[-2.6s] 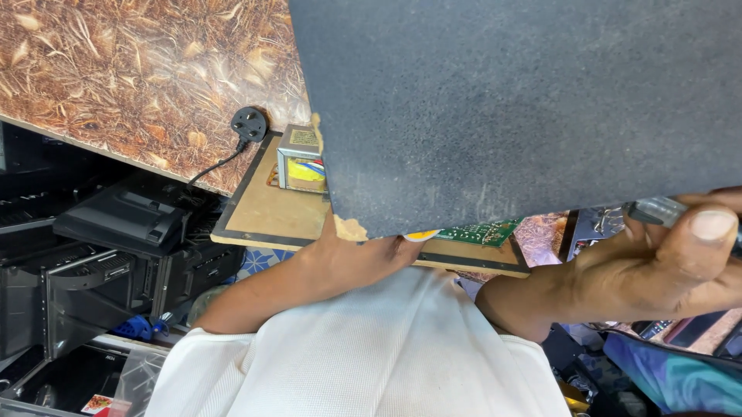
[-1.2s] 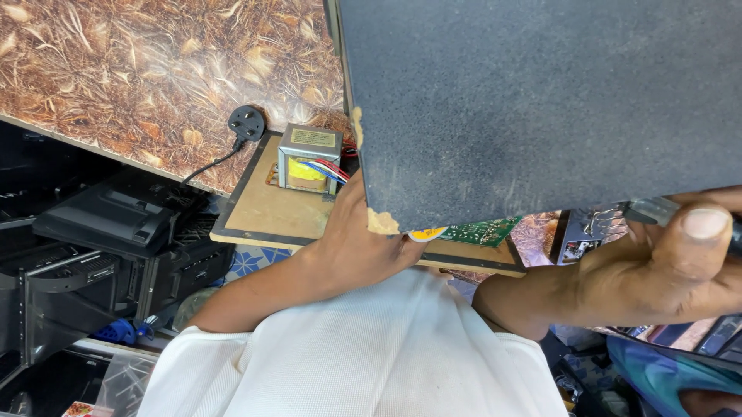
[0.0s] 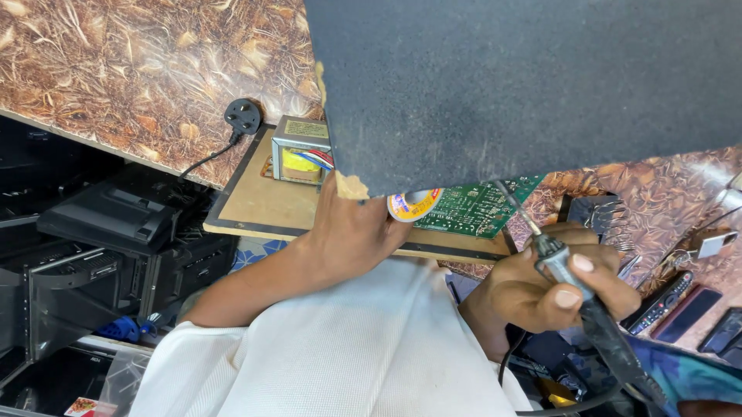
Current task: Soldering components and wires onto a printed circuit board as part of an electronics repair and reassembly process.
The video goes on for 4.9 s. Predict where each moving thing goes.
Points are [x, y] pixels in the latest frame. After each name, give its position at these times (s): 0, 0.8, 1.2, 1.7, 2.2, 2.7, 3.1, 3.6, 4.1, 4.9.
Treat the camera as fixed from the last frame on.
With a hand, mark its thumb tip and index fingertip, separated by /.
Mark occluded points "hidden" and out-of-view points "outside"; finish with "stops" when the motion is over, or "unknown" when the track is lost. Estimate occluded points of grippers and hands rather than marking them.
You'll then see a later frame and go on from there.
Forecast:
soldering iron with black and grey handle: [565, 271] [588, 256] [589, 255] [565, 271] [555, 263] stops
left hand: [402, 200]/[391, 200] [405, 207]/[423, 180] [403, 209]/[424, 179] [404, 206]/[410, 184] [407, 209]/[402, 201] [406, 211]/[411, 185] [404, 209]/[415, 182] [405, 211]/[414, 182] [407, 212]/[419, 173] [406, 209]/[411, 190]
right hand: [577, 285]/[576, 261] [611, 267]/[595, 246] [615, 266]/[597, 243] [576, 290]/[586, 275] [560, 280]/[566, 262] [557, 273]/[566, 258] [559, 277]/[568, 261] [555, 275]/[565, 258] [552, 275]/[564, 259] [562, 274]/[570, 257]

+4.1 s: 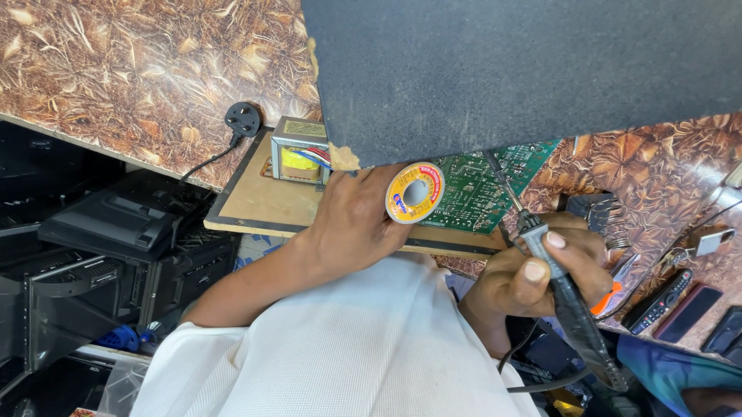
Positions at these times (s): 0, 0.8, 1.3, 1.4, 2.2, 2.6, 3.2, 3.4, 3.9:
left hand: [402, 209]/[414, 170] [402, 205]/[407, 187] [403, 206]/[408, 181] [401, 205]/[409, 180] [404, 205]/[410, 178] [402, 203]/[410, 179] [404, 210]/[415, 167] stops

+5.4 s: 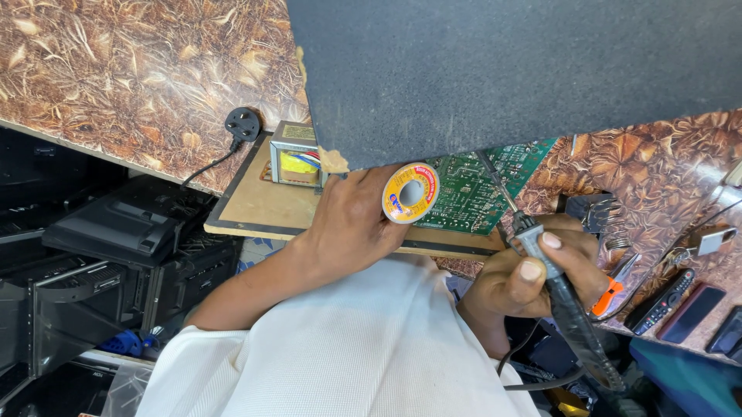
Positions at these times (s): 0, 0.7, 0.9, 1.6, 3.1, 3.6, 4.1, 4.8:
soldering iron with black and grey handle: [536, 247] [536, 245] [534, 245] [538, 247] [622, 176] [679, 321] [636, 166] [694, 167]
solder wire spool with yellow label: [410, 192] [412, 191] [412, 192] [411, 191] [396, 195] [407, 195] [398, 206] [406, 214]
left hand: [400, 209]/[410, 168] [406, 206]/[414, 163] [407, 207]/[415, 162] [404, 208]/[413, 163] [409, 191]/[419, 170] [403, 193]/[418, 177] [385, 219]/[375, 219] [393, 220]/[407, 192]
right hand: [539, 260]/[551, 248] [539, 260]/[549, 247] [538, 260]/[551, 247] [543, 260]/[552, 248] [622, 161]/[623, 158] [693, 354]/[692, 320] [673, 165]/[669, 152] [664, 162]/[737, 136]

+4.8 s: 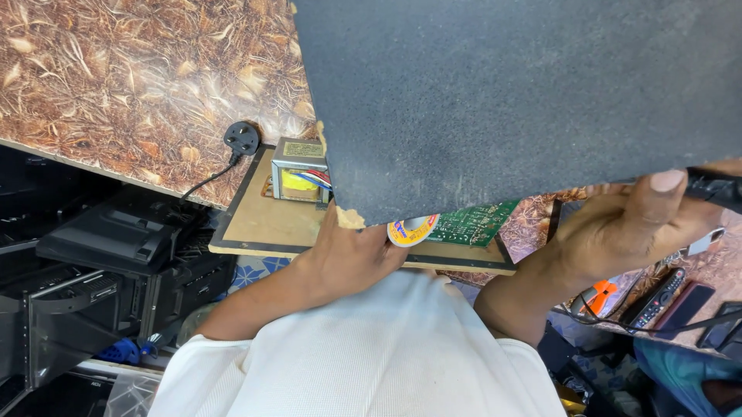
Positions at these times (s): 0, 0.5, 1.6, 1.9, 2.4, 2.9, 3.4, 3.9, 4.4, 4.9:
soldering iron with black and grey handle: [696, 182] [634, 183] [634, 174] [641, 177] [623, 178] [621, 177] [622, 176] [631, 180] [616, 176] [615, 174]
left hand: [399, 231]/[414, 204] [396, 222]/[388, 224] [400, 219]/[398, 212] [399, 219]/[395, 215] [393, 217]/[381, 227] [394, 217]/[382, 226] [395, 215]/[380, 225] [396, 215]/[386, 219] stops
right hand: [666, 177]/[737, 153] [661, 176]/[678, 166] [662, 177]/[739, 133] [670, 173]/[700, 153] [650, 173]/[661, 168] [656, 167]/[660, 176] [659, 169]/[660, 164] [668, 177]/[671, 160] [655, 164]/[653, 173] [650, 163]/[652, 178]

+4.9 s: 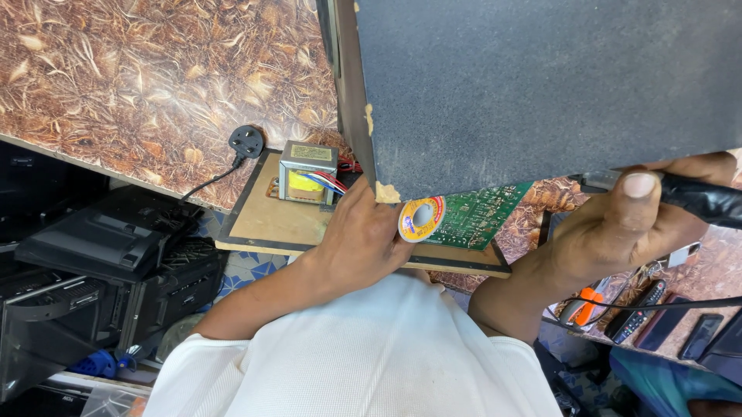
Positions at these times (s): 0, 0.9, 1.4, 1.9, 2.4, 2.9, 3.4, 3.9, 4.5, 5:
soldering iron with black and grey handle: [610, 182] [614, 184] [610, 179] [606, 179] [602, 210] [578, 238] [576, 224] [582, 198] [590, 188] [595, 186]
left hand: [403, 221]/[394, 222] [402, 222]/[393, 223] [407, 220]/[390, 227] [408, 219]/[393, 226] [404, 221]/[389, 229] [407, 221]/[423, 191] [407, 216]/[422, 190] [407, 217]/[422, 191] stops
right hand: [641, 171]/[642, 186] [647, 178]/[650, 170] [641, 171]/[658, 172] [639, 167]/[651, 196] [622, 221]/[633, 210] [579, 251]/[593, 234] [583, 233]/[592, 216] [599, 199]/[599, 184] [610, 183]/[605, 167] [620, 182]/[618, 167]

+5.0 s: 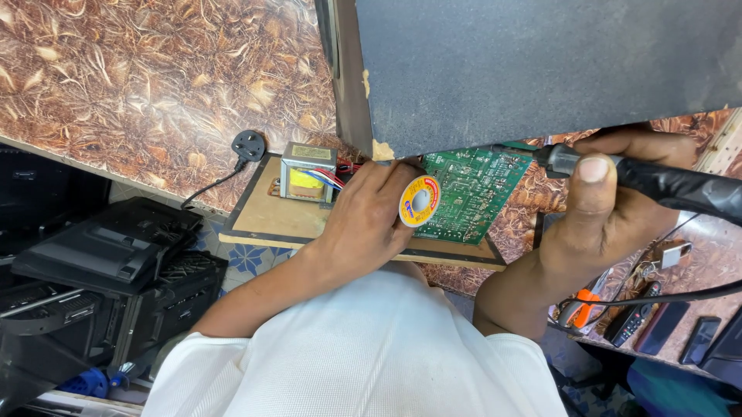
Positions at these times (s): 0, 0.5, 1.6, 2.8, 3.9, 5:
soldering iron with black and grey handle: [576, 163] [573, 159] [524, 253] [499, 250] [518, 255] [507, 248]
solder wire spool with yellow label: [420, 200] [419, 200] [411, 185] [412, 184] [412, 184] [409, 193]
left hand: [405, 205]/[417, 188] [404, 207]/[414, 187] [418, 196]/[415, 163] [419, 193]/[419, 163] [420, 194]/[419, 162] [413, 208]/[402, 196]
right hand: [597, 154]/[596, 147] [596, 149]/[593, 142] [513, 263]/[537, 256] [486, 259]/[503, 248] [515, 267]/[529, 253] [496, 258]/[511, 242]

